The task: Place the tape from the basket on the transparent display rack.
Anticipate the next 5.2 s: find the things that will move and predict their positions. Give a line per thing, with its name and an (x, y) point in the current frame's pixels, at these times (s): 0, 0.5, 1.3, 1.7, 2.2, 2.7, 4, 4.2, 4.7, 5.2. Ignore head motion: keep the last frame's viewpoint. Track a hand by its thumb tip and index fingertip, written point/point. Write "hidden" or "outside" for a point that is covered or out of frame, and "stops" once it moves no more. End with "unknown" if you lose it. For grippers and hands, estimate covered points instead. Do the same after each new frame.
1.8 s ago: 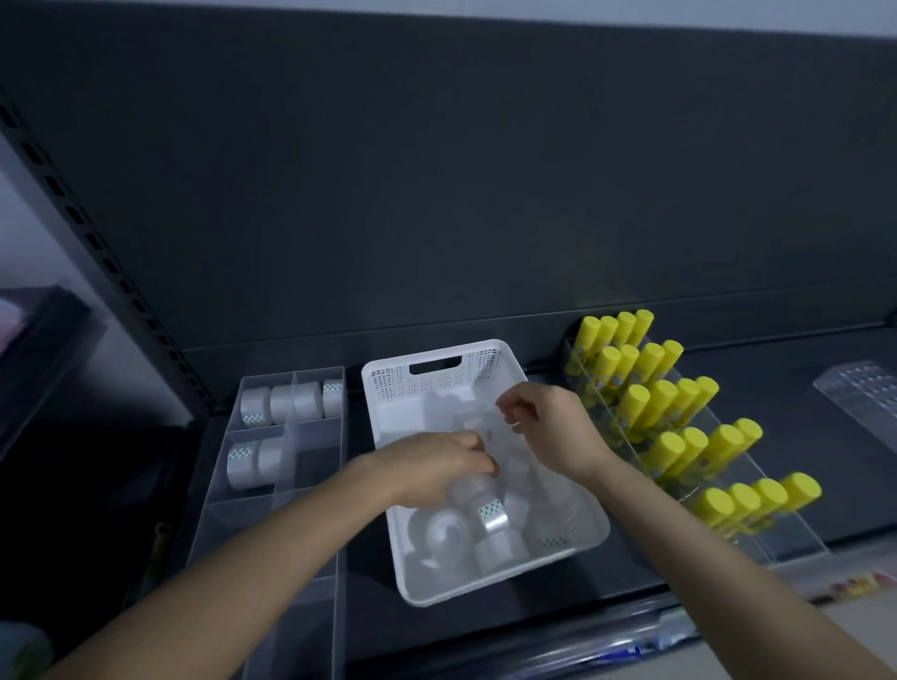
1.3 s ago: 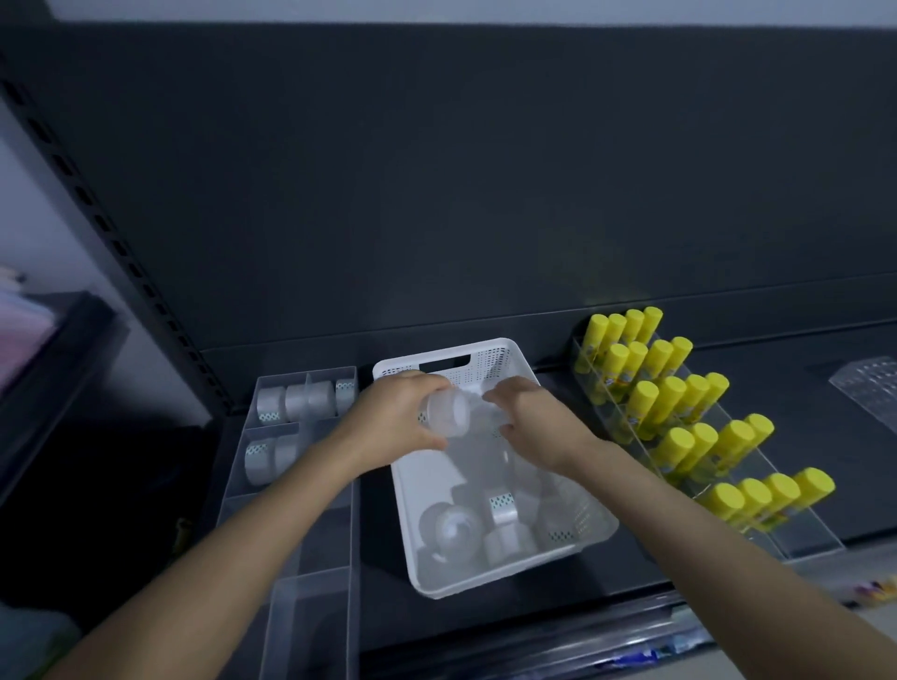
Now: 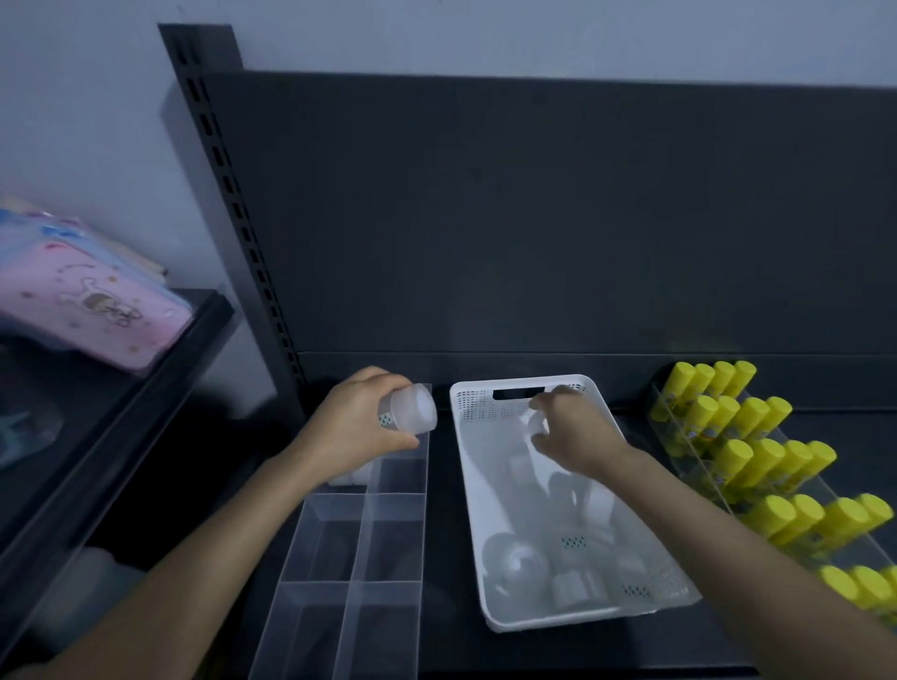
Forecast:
pair of clear tape rolls: (406, 409) (399, 452) (398, 460) stops
clear tape roll: (537, 425) (464, 406) (419, 438) (327, 503) (320, 529) stops
clear tape roll: (519, 566) (519, 566) (519, 566) (519, 566) (519, 566) (519, 566) (468, 435) (458, 431) (428, 444) (354, 465)
pair of clear tape rolls: hidden hidden hidden hidden hidden hidden (511, 423) (505, 424) (479, 428) (476, 425)
left hand: (418, 439)/(415, 388) (403, 478)/(406, 426) (348, 462)/(342, 417) (301, 496)/(295, 467) (332, 476)/(339, 450) (525, 520)/(541, 478) (478, 457)/(481, 413) (468, 450)/(471, 412) (438, 465)/(436, 415) (369, 487)/(361, 443)
right hand: (539, 429)/(535, 418) (449, 406)/(457, 385) (398, 458)/(410, 420) (309, 525)/(321, 491) (410, 465)/(402, 426) (568, 501)/(553, 462) (514, 431)/(522, 409) (505, 438)/(505, 409) (486, 435)/(477, 402) (467, 439)/(476, 411)

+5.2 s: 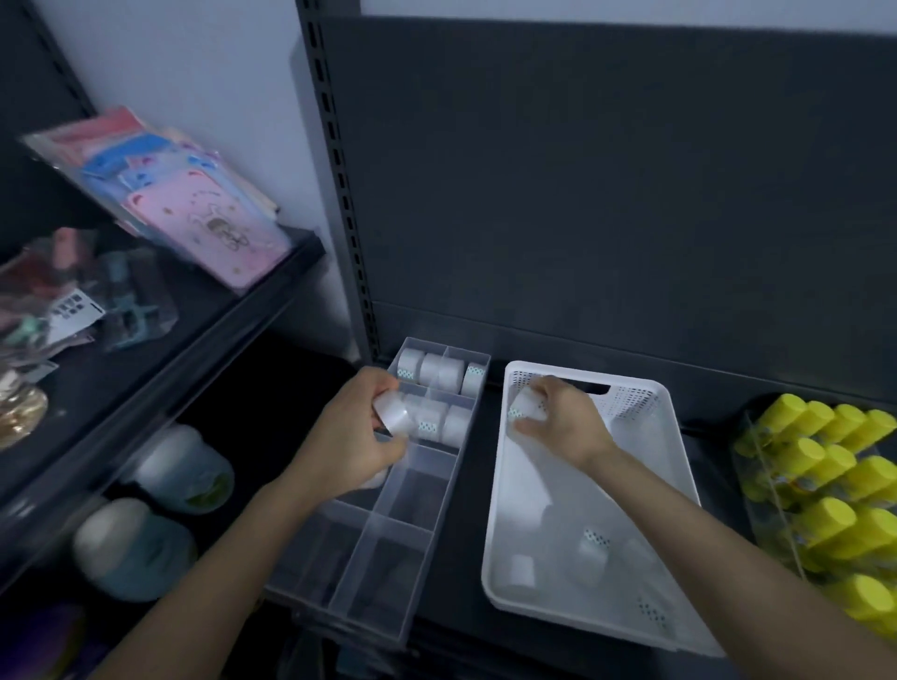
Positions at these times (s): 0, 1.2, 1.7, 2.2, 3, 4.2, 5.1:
clear tape roll: (394, 412) (377, 477) stops
pair of clear tape rolls: (527, 407) (426, 454) (407, 472) (417, 486) stops
pair of clear tape rolls: hidden hidden hidden hidden hidden (608, 546) (538, 424)
left hand: (405, 436)/(403, 393) (361, 476)/(369, 444) (366, 481)/(382, 428) (389, 473)/(403, 427) (539, 586)/(524, 558) (608, 589)/(627, 542) (543, 438)/(543, 402)
right hand: (514, 419)/(530, 393) (398, 466)/(417, 429) (395, 494)/(406, 439) (436, 467)/(438, 413) (598, 548)/(605, 487) (684, 503)/(661, 484) (613, 573)/(579, 526)

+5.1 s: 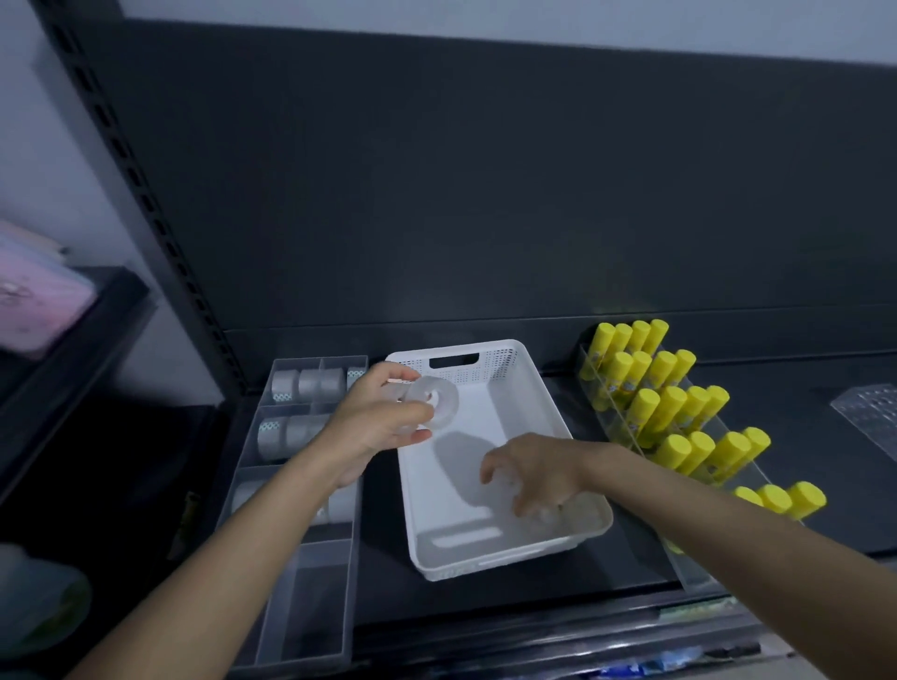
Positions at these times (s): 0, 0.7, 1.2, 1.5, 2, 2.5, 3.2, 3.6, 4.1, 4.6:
pair of clear tape rolls: (425, 401) (389, 407) (387, 414) (387, 413) (361, 426) (301, 463) (283, 545) (289, 555) (285, 557) (309, 572)
pair of clear tape rolls: (507, 484) (475, 398) (465, 437) (463, 440) (404, 414) (340, 460) (346, 520) (344, 526) (324, 567) (361, 560)
left hand: (432, 412)/(424, 381) (397, 405)/(395, 386) (392, 415)/(392, 389) (387, 406)/(392, 390) (353, 405)/(363, 392) (276, 518)/(281, 449) (225, 637)/(246, 564) (248, 629)/(261, 534) (244, 617)/(235, 523) (278, 551)/(249, 485)
right hand: (518, 506)/(483, 480) (465, 411)/(468, 371) (457, 465)/(459, 417) (458, 456)/(451, 419) (374, 430)/(386, 386) (289, 491)/(306, 446) (278, 584)/(303, 527) (269, 582)/(307, 530) (270, 629)/(286, 544) (362, 526)/(340, 473)

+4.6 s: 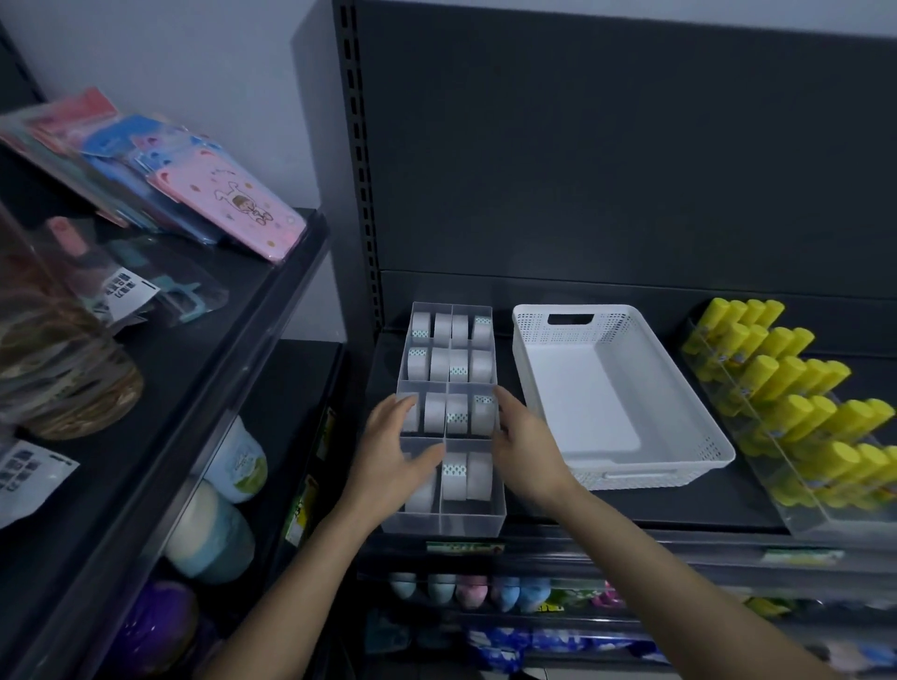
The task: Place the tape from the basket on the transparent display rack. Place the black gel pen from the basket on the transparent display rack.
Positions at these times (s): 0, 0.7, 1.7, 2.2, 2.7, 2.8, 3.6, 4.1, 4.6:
white plastic basket with perforated ends: (611, 395) (611, 395) (645, 369) (643, 363) (643, 358) (673, 360) outside outside outside
clear compartment display rack: (446, 418) (446, 418) (492, 422) (487, 423) (489, 420) (489, 420) (489, 420) hidden hidden
left hand: (442, 440)/(416, 389) (462, 425)/(431, 377) (494, 428)/(469, 390) (488, 430)/(439, 393) (556, 345)/(517, 319) (611, 342)/(573, 311) outside outside outside
right hand: (510, 432)/(489, 390) (670, 396)/(661, 368) (734, 376)/(700, 362) (735, 375)/(703, 360) (744, 373)/(706, 354) (755, 374)/(718, 351) outside outside outside

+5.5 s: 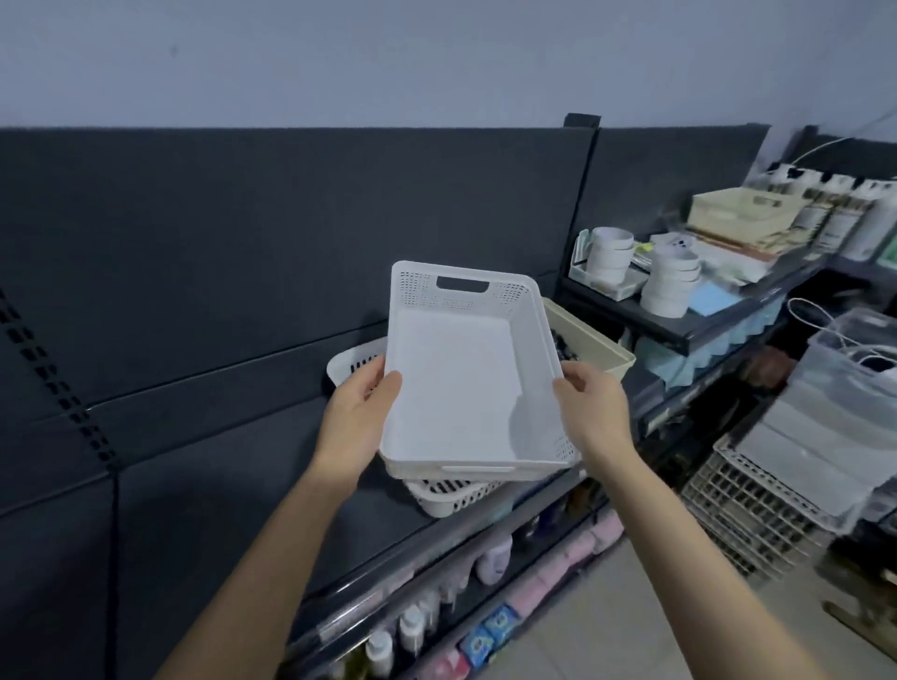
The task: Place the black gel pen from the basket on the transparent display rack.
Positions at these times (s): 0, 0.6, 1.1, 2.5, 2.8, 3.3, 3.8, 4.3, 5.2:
white plastic basket with perforated ends: (474, 373) (448, 380) (337, 402) stops
cream basket of black pens: (582, 344) (582, 344) (582, 344) (577, 308) (568, 287) (418, 425) (111, 653) outside (25, 586)
left hand: (397, 376)/(423, 365) (393, 389)/(391, 403) (442, 356)/(427, 340) (544, 316)/(524, 315) (524, 304)/(535, 295) (341, 498)/(318, 475) outside outside outside
right hand: (564, 381)/(543, 383) (518, 354)/(501, 348) (514, 344)/(504, 349) (599, 300)/(598, 292) (586, 279)/(584, 271) (458, 380)/(434, 374) (217, 542)/(180, 550) (84, 545)/(27, 545) (115, 532)/(110, 536)

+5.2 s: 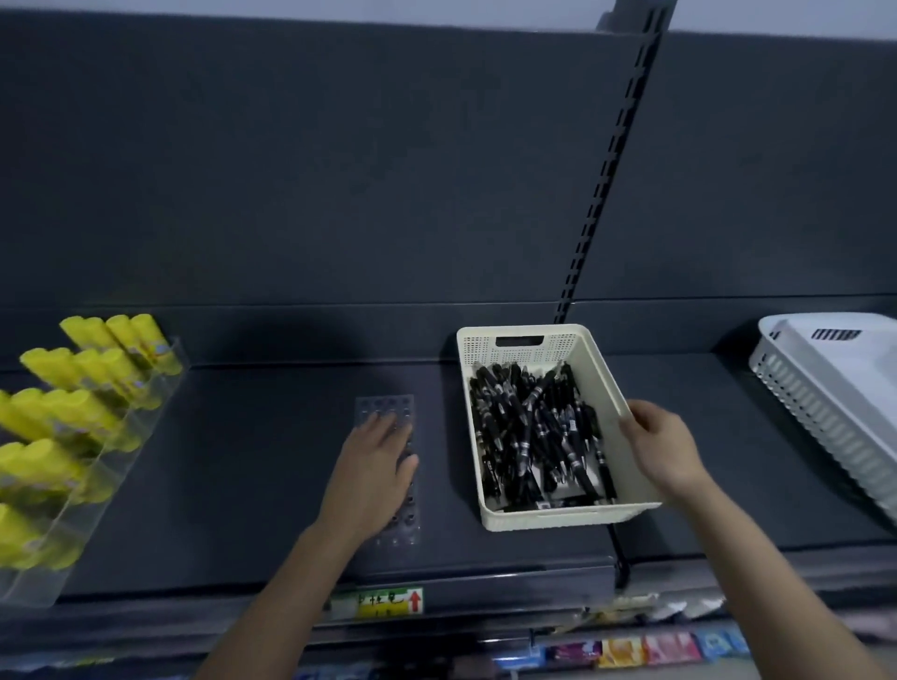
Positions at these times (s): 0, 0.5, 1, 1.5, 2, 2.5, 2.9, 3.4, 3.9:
cream basket of black pens: (547, 425) (571, 419) stops
clear pen rack with holes: (385, 470) (404, 460) stops
black gel pen: hidden hidden hidden (505, 401) (431, 341) (346, 353) (350, 345) (381, 366) (380, 368)
black gel pen: hidden hidden hidden (538, 394) (467, 330) (405, 356) (432, 340) (399, 356) (391, 368)
left hand: (412, 448)/(406, 410) (429, 434)/(426, 403) (505, 413)/(505, 391) (508, 415)/(502, 419) (462, 356)/(477, 359) (361, 347)/(373, 351) (366, 355)/(366, 349) (386, 382)/(390, 378) (385, 383)/(381, 383)
right hand: (623, 414)/(609, 415) (650, 419)/(640, 425) (523, 382)/(545, 389) (540, 401)/(543, 399) (484, 377)/(460, 354) (435, 368)/(437, 368) (446, 326)/(453, 317) (408, 339)/(405, 325) (401, 359)/(393, 353)

